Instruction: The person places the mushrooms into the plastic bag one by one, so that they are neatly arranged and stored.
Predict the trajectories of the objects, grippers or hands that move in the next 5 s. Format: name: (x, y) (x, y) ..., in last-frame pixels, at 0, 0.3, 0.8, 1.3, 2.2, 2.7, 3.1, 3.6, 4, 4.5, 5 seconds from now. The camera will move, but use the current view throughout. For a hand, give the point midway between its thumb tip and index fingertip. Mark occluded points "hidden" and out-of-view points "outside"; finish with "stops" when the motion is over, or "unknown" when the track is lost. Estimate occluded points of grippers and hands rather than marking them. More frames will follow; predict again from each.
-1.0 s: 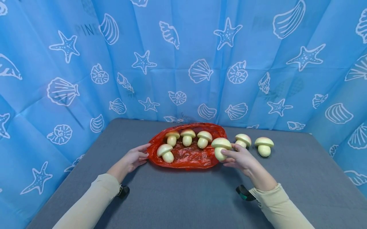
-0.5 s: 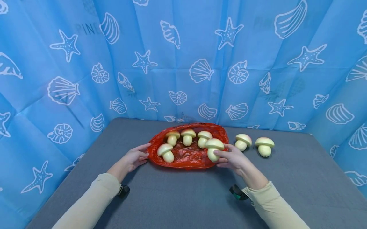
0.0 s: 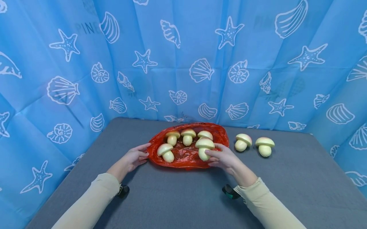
cream toy mushroom: (205, 148) (198, 148) (189, 149) (183, 152) stops
right hand: (212, 147) (206, 146) (197, 150) (190, 151) (192, 147) (178, 144) (171, 151) (169, 151) (169, 151) (172, 149) (185, 147)

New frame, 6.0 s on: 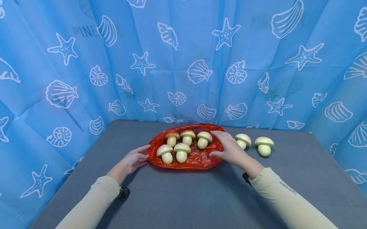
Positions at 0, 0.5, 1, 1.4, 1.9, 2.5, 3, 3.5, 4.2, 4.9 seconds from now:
right hand: (214, 143) (213, 142) (208, 140) (206, 139) (206, 139) (213, 137) (225, 136) (240, 135) (256, 138) (263, 143)

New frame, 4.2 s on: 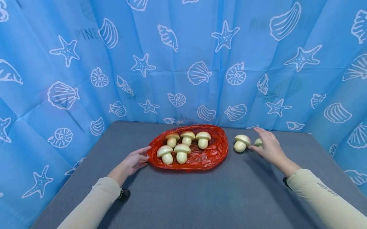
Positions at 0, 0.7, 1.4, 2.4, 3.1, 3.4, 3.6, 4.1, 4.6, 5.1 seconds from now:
cream toy mushroom: (261, 144) (261, 144) (263, 147) (264, 146) (262, 144) (259, 143) (256, 142) (248, 143) (240, 143) (232, 143)
right hand: (255, 139) (262, 144) (266, 147) (267, 146) (265, 144) (262, 143) (259, 143) (251, 142) (244, 143) (237, 143)

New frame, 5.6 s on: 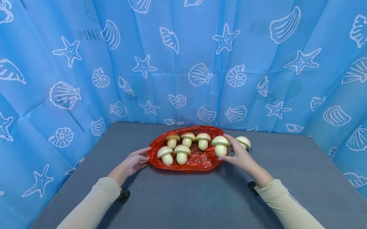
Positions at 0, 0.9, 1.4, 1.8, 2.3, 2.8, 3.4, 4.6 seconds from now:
cream toy mushroom: (221, 146) (208, 149) (203, 150) (201, 153) stops
right hand: (225, 146) (214, 149) (207, 151) (205, 153) (202, 155) (207, 153) (228, 141) (244, 143)

